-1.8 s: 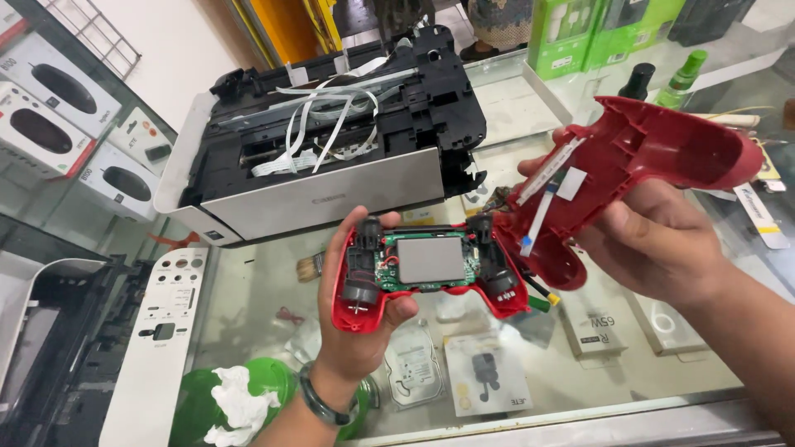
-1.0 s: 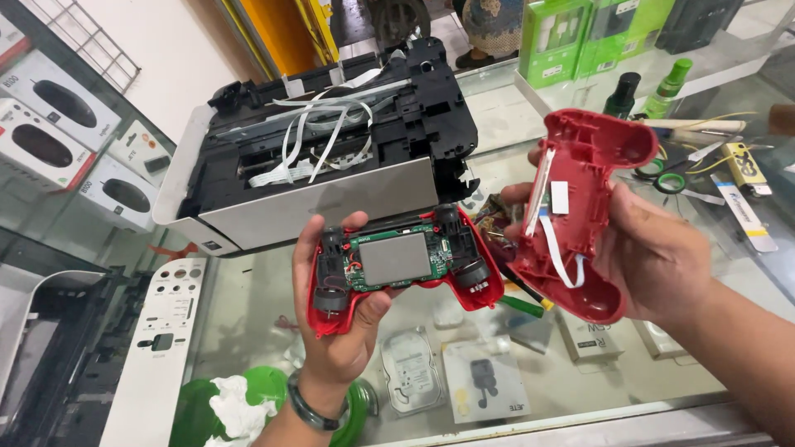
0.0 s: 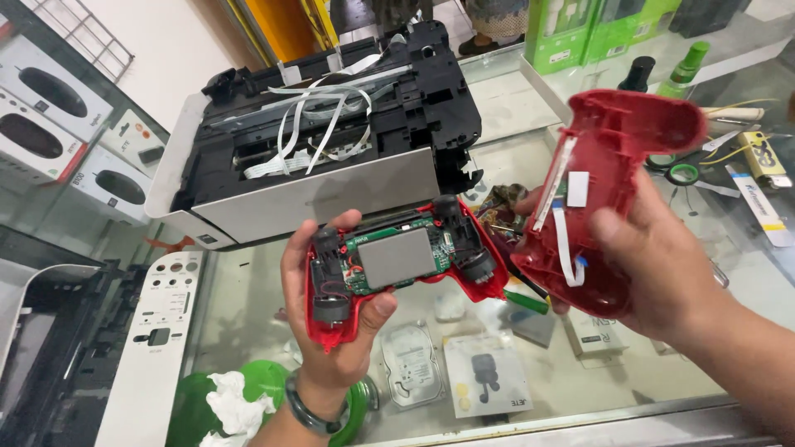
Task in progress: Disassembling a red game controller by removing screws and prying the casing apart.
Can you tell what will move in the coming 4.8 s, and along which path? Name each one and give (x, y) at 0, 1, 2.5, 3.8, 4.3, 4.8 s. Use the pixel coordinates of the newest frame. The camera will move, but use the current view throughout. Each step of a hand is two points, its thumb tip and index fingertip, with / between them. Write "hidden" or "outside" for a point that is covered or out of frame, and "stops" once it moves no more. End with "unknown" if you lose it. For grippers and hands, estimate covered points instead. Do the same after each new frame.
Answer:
red game controller body with exposed circuit board: (396, 261) (464, 308) (412, 263) (412, 257) (439, 277) (439, 274)
red controller back shell: (596, 192) (667, 213) (570, 176) (554, 211) (543, 254) (540, 252)
left hand: (385, 300)/(316, 224) (464, 370)/(392, 284) (411, 314)/(334, 235) (407, 296)/(344, 228) (431, 321)/(383, 227) (434, 313)/(390, 224)
right hand: (594, 220)/(567, 164) (546, 278)/(652, 204) (559, 198)/(543, 164) (547, 236)/(552, 236) (517, 254)/(553, 261) (509, 279)/(511, 259)

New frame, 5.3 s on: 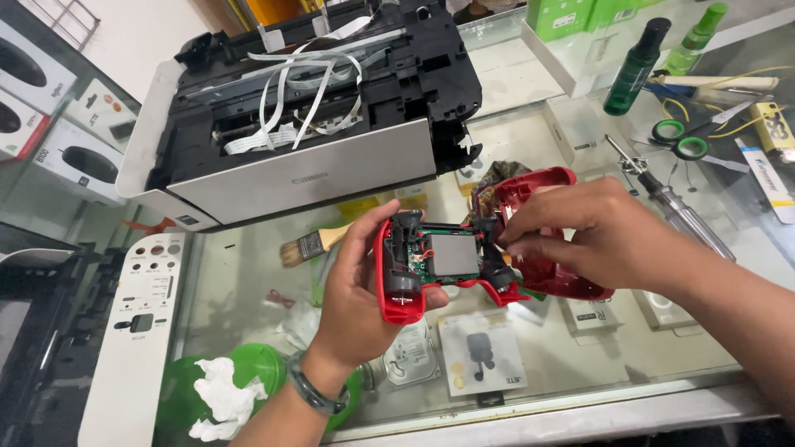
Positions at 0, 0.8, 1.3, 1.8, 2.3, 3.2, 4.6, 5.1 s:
red game controller body with exposed circuit board: (445, 257) (451, 257) (455, 261) (458, 267) (462, 272) (464, 275) (467, 277) (471, 284)
red controller back shell: (542, 230) (532, 205) (530, 198) (528, 198) (528, 198) stops
left hand: (447, 300)/(397, 209) (456, 300)/(403, 212) (462, 313)/(404, 221) (478, 328)/(412, 238) (483, 333)/(410, 243) (484, 332)/(413, 245) (488, 333)/(416, 247) (495, 336)/(424, 255)
right hand: (511, 252)/(506, 243) (498, 255)/(496, 248) (502, 250)/(504, 249) (502, 248)/(504, 248) (505, 250)/(506, 248) (506, 260)/(506, 261) (504, 265)/(507, 267) (503, 274)/(508, 275)

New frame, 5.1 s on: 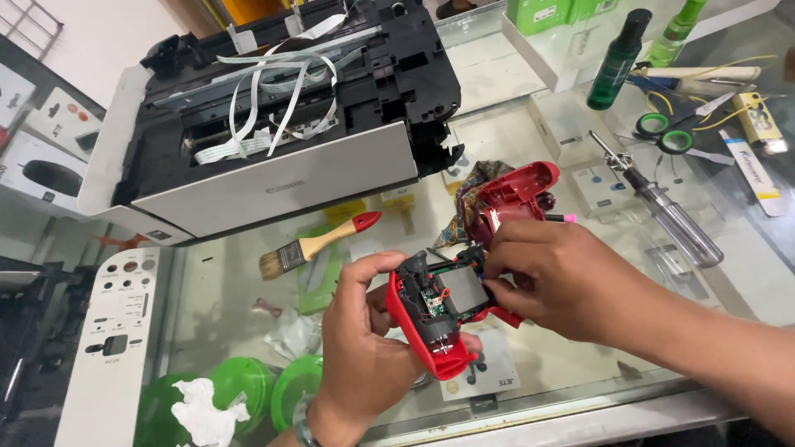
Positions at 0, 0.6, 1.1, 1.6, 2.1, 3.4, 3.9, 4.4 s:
red game controller body with exposed circuit board: (452, 294) (450, 290) (441, 286) (445, 291) (449, 295) (427, 277) (432, 284) (406, 260)
red controller back shell: (515, 201) (517, 203) (516, 209) (515, 201) (514, 202) (508, 204) (500, 212) (501, 239)
left hand: (479, 348)/(403, 265) (476, 337)/(408, 261) (457, 342)/(389, 254) (463, 352)/(399, 258) (465, 357)/(406, 265) (439, 309)/(384, 227) (439, 302)/(396, 226) (403, 278)/(351, 205)
right hand: (487, 280)/(492, 281) (482, 280)/(482, 282) (508, 252)/(507, 249) (487, 270)/(492, 272) (485, 273)/(491, 281) (470, 286)/(463, 282) (460, 296)/(464, 287) (498, 273)/(499, 267)

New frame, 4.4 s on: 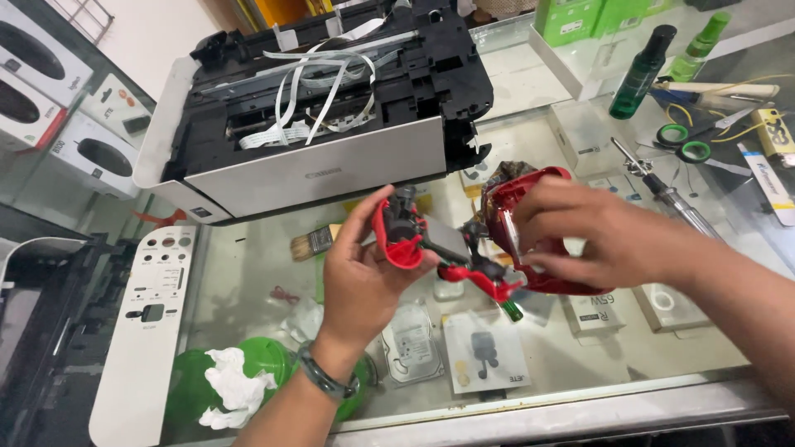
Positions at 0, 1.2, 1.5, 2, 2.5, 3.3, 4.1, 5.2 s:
red game controller body with exposed circuit board: (440, 245) (364, 194) (379, 198) (405, 208) (451, 242) (469, 231) (477, 236) (478, 259)
red controller back shell: (534, 226) (573, 59) (555, 95) (548, 131) (554, 139) stops
left hand: (436, 260)/(391, 191) (344, 221)/(290, 175) (359, 229)/(307, 175) (385, 242)/(332, 182) (426, 276)/(381, 212) (417, 270)/(394, 194) (416, 265)/(410, 198) (412, 315)/(429, 251)
right hand: (525, 262)/(525, 257) (617, 104)/(639, 80) (593, 130)/(618, 123) (582, 152)/(617, 151) (532, 229)/(478, 212) (554, 207)/(500, 215) (527, 241)/(499, 195) (548, 299)/(522, 227)

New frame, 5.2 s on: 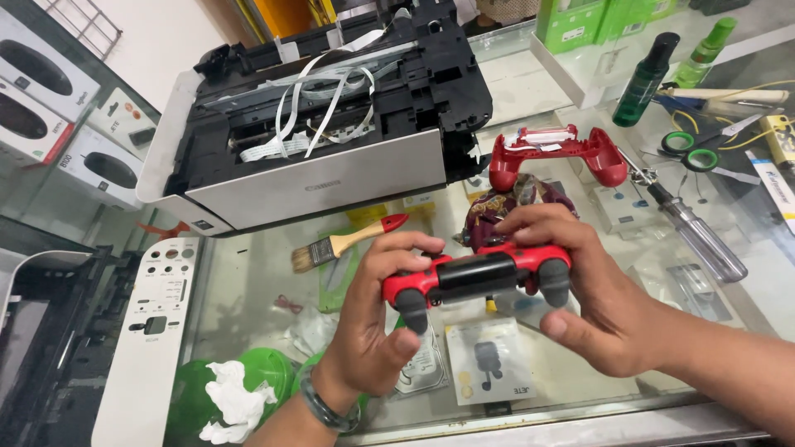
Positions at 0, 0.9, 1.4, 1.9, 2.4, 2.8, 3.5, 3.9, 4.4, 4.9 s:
red game controller body with exposed circuit board: (477, 276) (474, 277) (480, 294) (478, 286) (469, 265) (469, 267) (469, 271) (468, 268) (470, 264) (472, 259)
left hand: (409, 336)/(428, 266) (386, 315)/(418, 250) (432, 378)/(422, 262) (417, 363)/(419, 255) (398, 255)/(418, 234) (427, 283)/(423, 239) (436, 297)/(426, 247) (433, 291)/(424, 242) (430, 284)/(430, 246) (420, 275)/(431, 246)
right hand: (550, 316)/(522, 241) (509, 306)/(529, 241) (512, 319)/(537, 251) (505, 309)/(529, 241) (497, 287)/(500, 229) (503, 285)/(502, 229) (512, 276)/(500, 231) (513, 272)/(500, 231) (512, 265)/(501, 233) (514, 254)/(512, 213)

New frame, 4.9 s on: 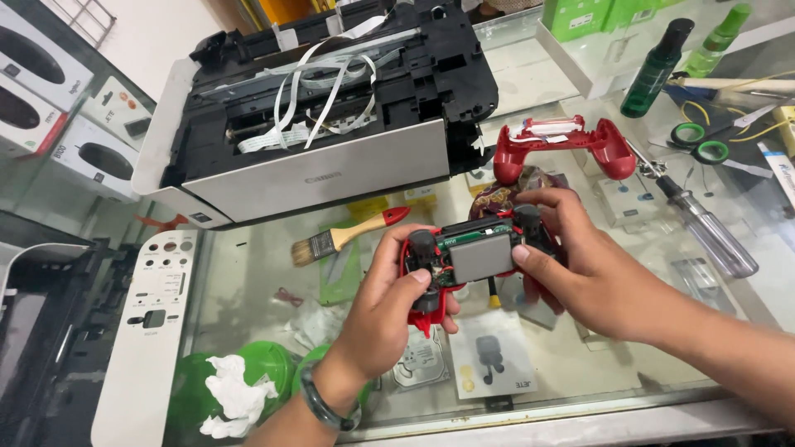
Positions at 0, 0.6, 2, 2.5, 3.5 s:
red game controller body with exposed circuit board: (477, 253) (479, 259) (490, 280) (488, 285) (495, 297)
left hand: (424, 269)/(435, 240) (449, 280)/(448, 247) (456, 305)/(466, 249) (472, 317)/(478, 256) (488, 336)/(491, 265)
right hand: (521, 249)/(518, 206) (503, 277)/(498, 231) (511, 301)/(512, 260) (510, 313)/(499, 296) (504, 324)/(509, 310)

